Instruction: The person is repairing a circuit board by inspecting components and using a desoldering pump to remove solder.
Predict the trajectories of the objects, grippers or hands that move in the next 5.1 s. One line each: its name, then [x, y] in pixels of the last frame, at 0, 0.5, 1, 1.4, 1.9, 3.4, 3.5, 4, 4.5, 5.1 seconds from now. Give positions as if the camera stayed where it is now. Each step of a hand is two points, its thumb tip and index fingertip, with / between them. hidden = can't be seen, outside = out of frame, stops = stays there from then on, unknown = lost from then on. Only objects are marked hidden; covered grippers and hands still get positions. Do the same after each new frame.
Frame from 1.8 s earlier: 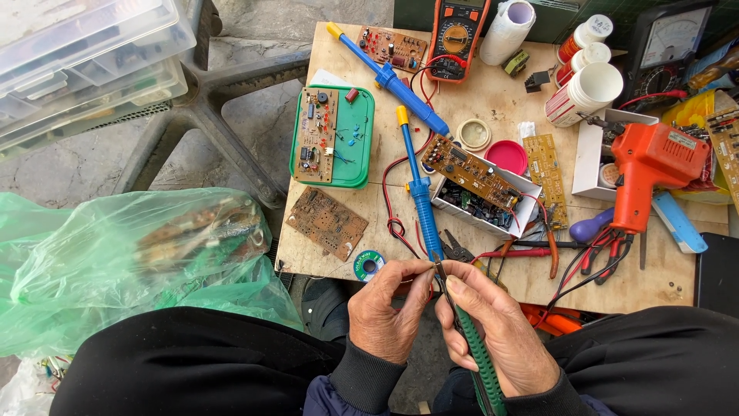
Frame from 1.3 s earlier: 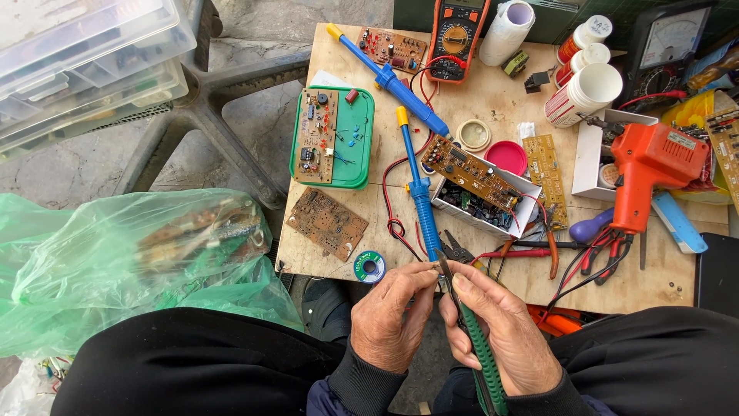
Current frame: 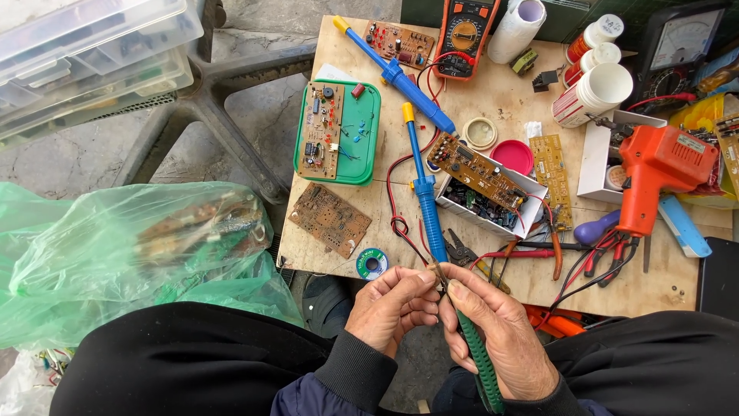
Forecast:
left hand: [428, 275]/[430, 282] [428, 279]/[423, 288] [428, 278]/[426, 286] [432, 278]/[433, 280] [432, 280]/[431, 279] [427, 283]/[426, 278] [430, 283]/[427, 272] [418, 274]/[425, 258] stops
right hand: [455, 291]/[437, 266] [448, 293]/[430, 275] [453, 292]/[433, 270] [457, 289]/[435, 267] [453, 290]/[437, 271] [456, 294]/[434, 272] [457, 295]/[435, 271] [452, 301]/[429, 273] [458, 295]/[434, 273] [450, 306]/[428, 275]

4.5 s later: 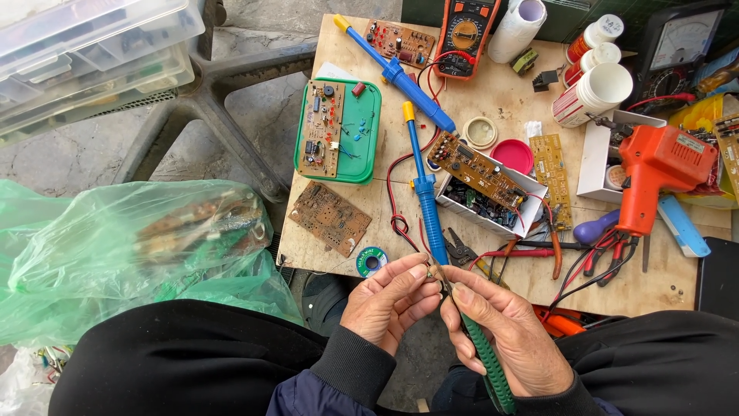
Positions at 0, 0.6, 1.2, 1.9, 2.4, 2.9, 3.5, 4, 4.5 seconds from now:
green utility knife: [478, 343] [476, 344] [476, 340] [475, 341] [476, 339] [477, 339] [432, 298] [391, 209] [391, 209]
small green capacitor: [431, 272] [428, 271] [427, 266] [425, 268] [425, 265] [432, 270] [395, 254] hidden hidden
left hand: [420, 272]/[426, 258] [415, 269]/[426, 260] [416, 270]/[419, 260] [414, 269]/[420, 261] [414, 271]/[420, 259] [430, 277]/[433, 269] [394, 265]/[392, 259] [398, 245]/[399, 234] [444, 242]/[446, 233]
right hand: [459, 292]/[435, 270] [451, 302]/[429, 272] [458, 294]/[433, 269] [455, 295]/[430, 272] [459, 294]/[436, 267] [459, 290]/[435, 269] [419, 247]/[413, 229] [506, 196]/[515, 181] [487, 202]/[503, 171]

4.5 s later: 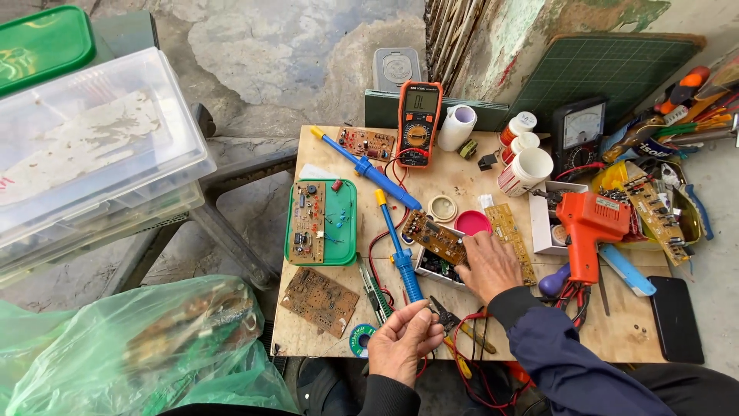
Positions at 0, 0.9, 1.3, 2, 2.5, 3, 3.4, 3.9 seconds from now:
long brown and green circuit board with red wires: [443, 243] [439, 228] [483, 232] [454, 264] [472, 266] [462, 265] [458, 261] [454, 264]
small green capacitor: hidden hidden hidden [412, 302] [438, 307] [465, 319] stops
left hand: [426, 315]/[426, 305] [411, 314]/[410, 310] [400, 307]/[397, 299] [409, 313]/[407, 299] [437, 319]/[431, 305] [461, 327]/[459, 314] [459, 328]/[455, 320] [465, 331]/[460, 321]
right hand: [460, 269]/[468, 240] [438, 246]/[441, 215] [475, 214]/[472, 209] [460, 238]/[435, 245] [487, 243]/[457, 238] [471, 249]/[453, 240] [472, 251]/[447, 243] [477, 247]/[439, 244]

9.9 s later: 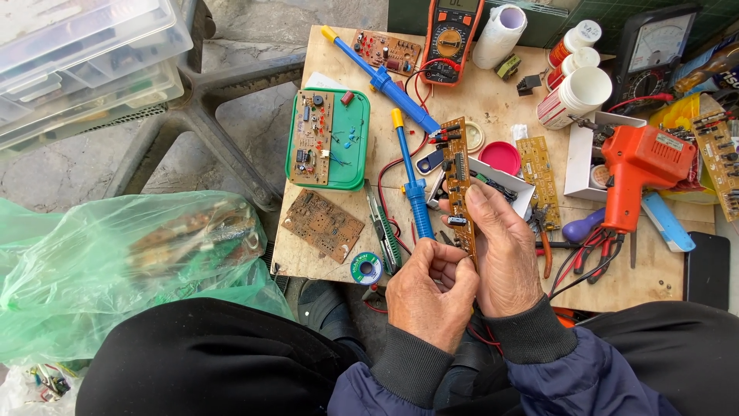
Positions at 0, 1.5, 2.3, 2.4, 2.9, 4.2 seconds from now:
long brown and green circuit board with red wires: [457, 192] [479, 195] [455, 194] [454, 195] [447, 196] [442, 206]
left hand: [462, 265]/[462, 268] [471, 276]/[458, 238] [449, 257]/[451, 238] [451, 259]/[450, 239] [443, 261]/[443, 246] [441, 264]/[440, 250]
right hand: [472, 192]/[458, 181] [490, 194]/[492, 181] [473, 215]/[467, 189] [471, 215]/[466, 190] [466, 216]/[468, 192] [461, 220]/[462, 198]

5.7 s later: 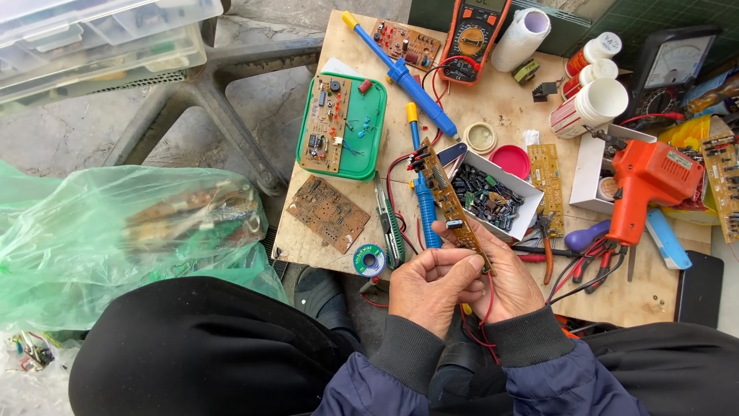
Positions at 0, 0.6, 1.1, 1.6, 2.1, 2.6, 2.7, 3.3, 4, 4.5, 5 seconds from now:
left hand: [479, 260]/[475, 259] [478, 258]/[473, 256] [479, 276]/[476, 252] [479, 274]/[472, 252] [479, 272]/[474, 252] [480, 272]/[479, 254] [479, 272]/[477, 253] [479, 271]/[472, 259] [475, 275]/[467, 258] [462, 267]/[460, 260] [459, 270]/[457, 261]
right hand: [473, 225]/[452, 217] [473, 225]/[447, 218] [473, 230]/[442, 225] [477, 231]/[437, 230] [478, 221]/[434, 231] [483, 219]/[438, 227] [483, 218]/[439, 227] [488, 217]/[444, 222] [476, 224]/[462, 215] [472, 227]/[468, 211] [473, 227]/[472, 212]

